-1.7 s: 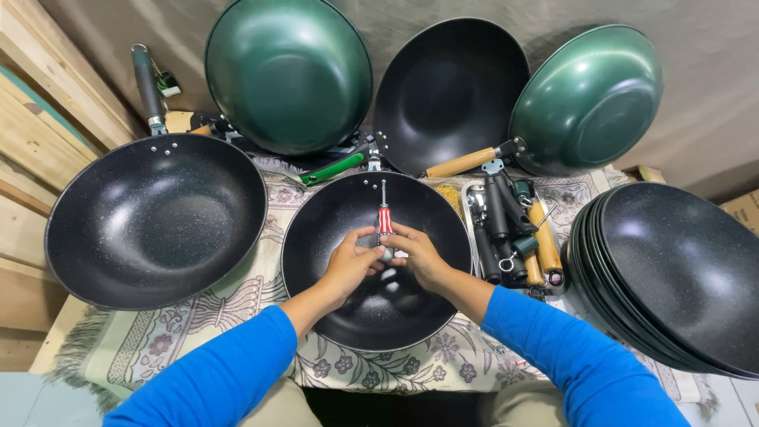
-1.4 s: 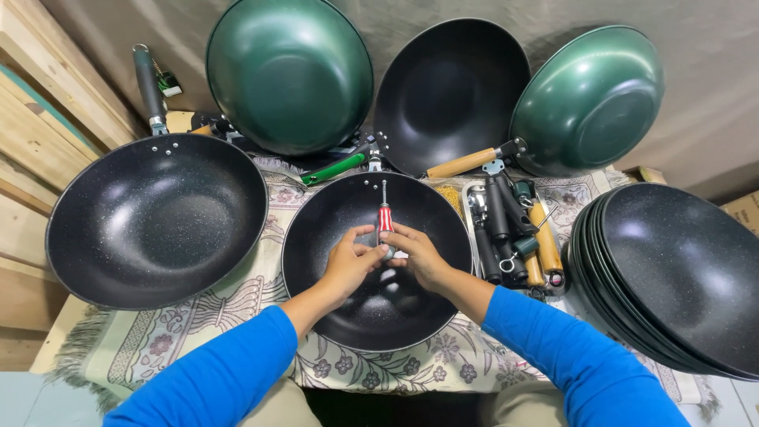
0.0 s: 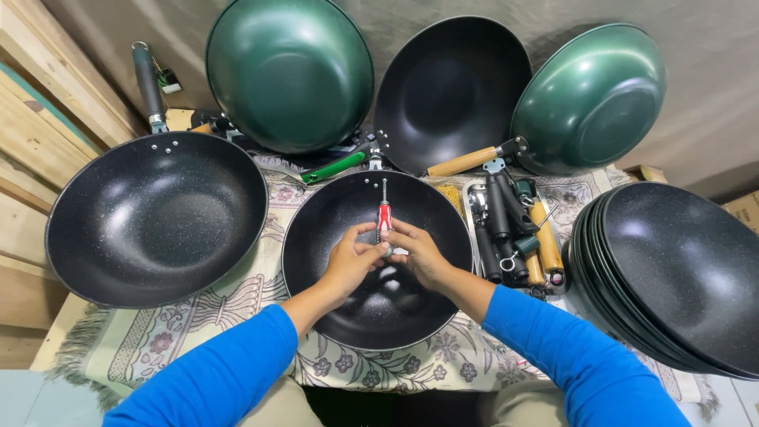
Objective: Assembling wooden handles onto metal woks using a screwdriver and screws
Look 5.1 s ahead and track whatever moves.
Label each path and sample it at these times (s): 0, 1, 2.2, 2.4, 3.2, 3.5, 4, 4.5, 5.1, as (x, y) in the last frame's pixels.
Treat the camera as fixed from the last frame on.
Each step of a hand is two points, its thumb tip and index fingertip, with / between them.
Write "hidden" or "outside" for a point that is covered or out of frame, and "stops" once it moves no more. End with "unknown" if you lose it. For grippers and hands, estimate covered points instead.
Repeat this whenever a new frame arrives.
red and white screwdriver: (384, 219) (396, 219) (481, 222) (483, 222) hidden hidden (494, 225) stops
black speckled wok: (376, 261) (376, 261) (376, 261) (376, 261) (371, 251) (364, 257) (355, 268) (349, 282) (351, 286)
left hand: (386, 245)/(373, 227) (404, 261)/(391, 222) (480, 249)/(484, 239) (479, 257)/(490, 231) (449, 307)/(470, 267) (441, 236)/(447, 199) (420, 210)/(411, 183) (421, 202)/(411, 198) (456, 226)/(443, 204)
right hand: (379, 233)/(381, 218) (395, 247)/(398, 220) (492, 232)/(500, 225) (494, 230)/(502, 223) (461, 228)/(461, 219) (461, 241)/(464, 238) (453, 264)/(460, 260) (462, 225)/(462, 224) (456, 215)/(453, 206)

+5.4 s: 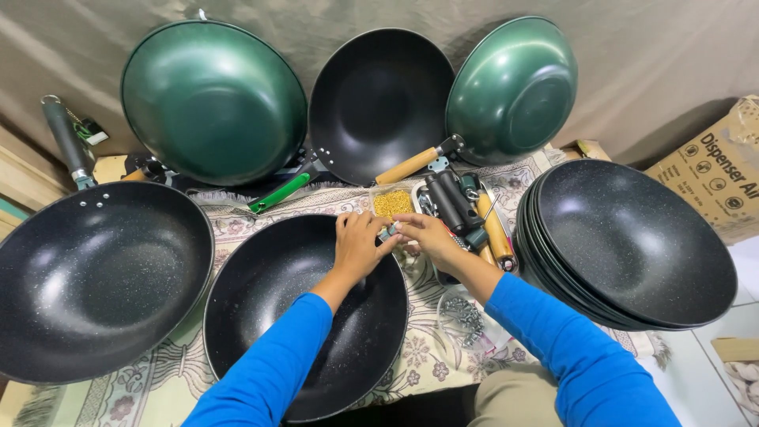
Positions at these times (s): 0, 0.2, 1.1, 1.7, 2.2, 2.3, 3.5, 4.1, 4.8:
black tubular handle grip: (445, 204) (445, 204) (445, 204) (444, 201) (437, 178) (437, 178) (420, 177) (351, 244) (350, 251)
left hand: (401, 237)/(387, 226) (401, 236)/(387, 229) (399, 236)/(389, 223) (434, 179)/(426, 177) (434, 177)/(421, 183) (434, 178)/(421, 183) (421, 187)/(395, 163) (373, 256)/(358, 225) (362, 268)/(342, 234)
right hand: (396, 227)/(395, 217) (398, 227)/(397, 216) (404, 231)/(400, 216) (443, 176)/(440, 169) (431, 197)/(445, 187) (432, 197)/(445, 187) (415, 195)/(430, 178) (362, 246)/(353, 215) (357, 248)/(349, 223)

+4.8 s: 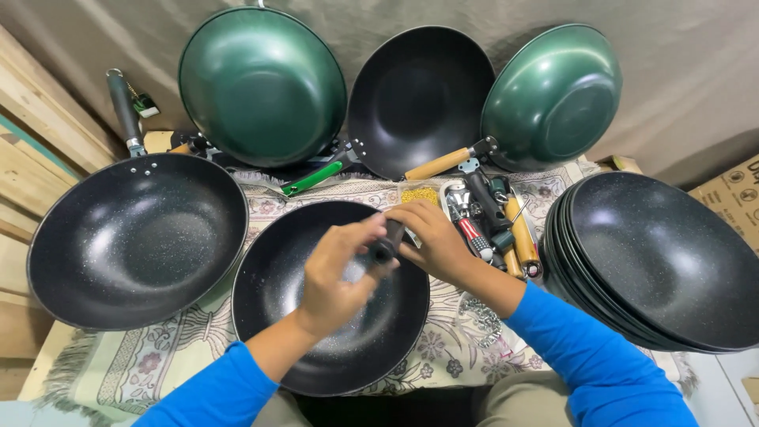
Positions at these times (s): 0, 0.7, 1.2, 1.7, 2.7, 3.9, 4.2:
black speckled wok: (331, 298) (331, 298) (331, 298) (331, 298) (328, 298) (326, 328) (326, 328)
black tubular handle grip: (389, 240) (380, 237) (377, 245) (399, 209) (446, 177) (432, 201) (431, 202)
left hand: (399, 257)/(384, 222) (346, 222)/(355, 218) (349, 223)/(359, 218) (347, 226)/(357, 230) (406, 222)/(400, 205) (417, 239)/(395, 237) (412, 233)/(397, 236)
right hand: (389, 239)/(384, 214) (380, 250)/(388, 224) (380, 256)/(384, 236) (408, 213)/(413, 183) (450, 164)/(471, 148) (434, 193)/(458, 175) (433, 194)/(457, 176)

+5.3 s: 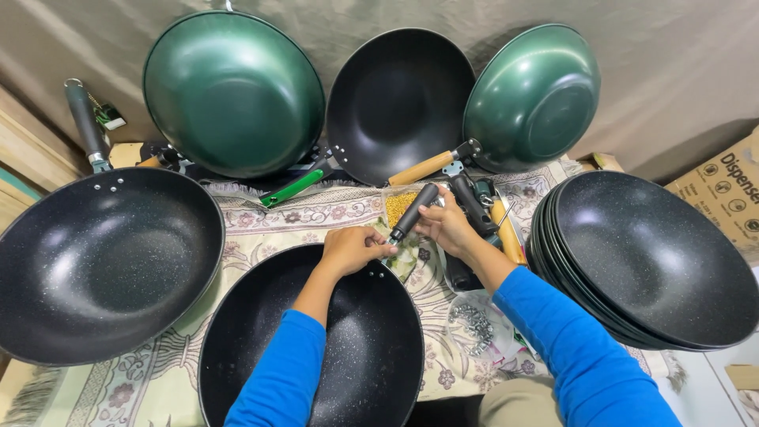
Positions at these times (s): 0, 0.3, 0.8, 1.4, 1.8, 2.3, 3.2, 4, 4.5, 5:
green end cap with long eye bolt: (491, 243) (491, 243) (491, 243) (491, 243) (491, 243) (491, 243) (491, 243) (493, 239) (441, 258) (383, 193)
left hand: (392, 252)/(380, 248) (394, 248)/(382, 248) (394, 251)/(380, 249) (394, 252)/(380, 249) (399, 250)/(380, 243) (401, 239)/(378, 241) (493, 256)/(474, 243) (508, 249)/(488, 229) (449, 235)/(446, 241) (365, 181)/(371, 190)
right hand: (420, 206)/(434, 185) (415, 209)/(434, 187) (413, 210)/(435, 182) (405, 218)/(426, 184) (401, 222)/(435, 191) (437, 217)/(437, 191) (504, 196)/(504, 188) (526, 171)/(523, 153) (451, 179)/(447, 163) (402, 213)/(403, 181)

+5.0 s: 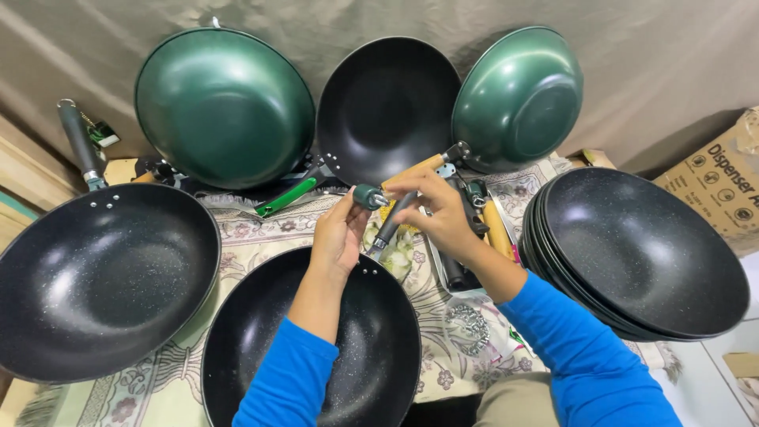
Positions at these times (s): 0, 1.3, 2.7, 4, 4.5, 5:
black speckled wok: (311, 349) (311, 349) (295, 365) (296, 373) stops
black tubular handle grip: (396, 217) hidden (391, 232) (382, 231) stops
green end cap with long eye bolt: (369, 197) (397, 189) (466, 172) (455, 153) (426, 173) (399, 191)
left hand: (352, 186)/(359, 195) (376, 203)/(383, 197) (401, 256)/(368, 247) (383, 252)/(366, 255) stops
right hand: (387, 215)/(387, 184) (409, 181)/(406, 161) (469, 161)/(488, 153) (452, 146)/(476, 135) (422, 164)/(435, 153) (395, 182)/(401, 168)

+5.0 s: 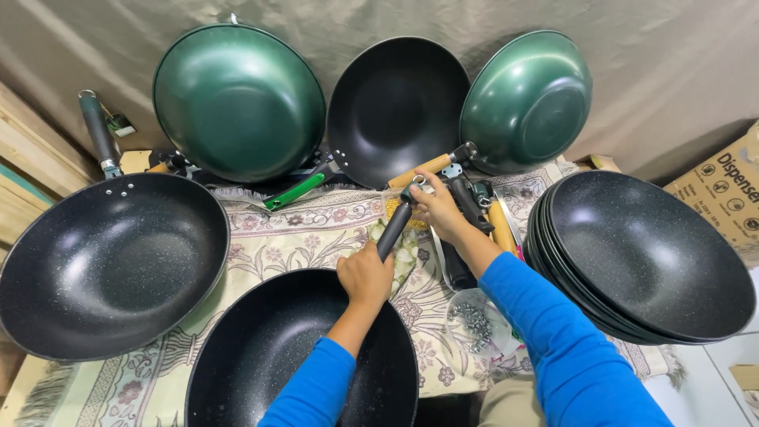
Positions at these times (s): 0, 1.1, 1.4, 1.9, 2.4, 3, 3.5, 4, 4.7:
left hand: (389, 254)/(377, 258) (390, 254)/(377, 257) (395, 253)/(378, 252) (411, 203)/(405, 207) (410, 209)/(400, 211) stops
right hand: (409, 183)/(415, 169) (406, 198)/(419, 170) (406, 197)/(415, 175) (406, 198)/(414, 180) (423, 180)/(415, 177) (431, 166)/(433, 169) (432, 166)/(428, 161) (427, 181)/(421, 172) (426, 182)/(420, 171)

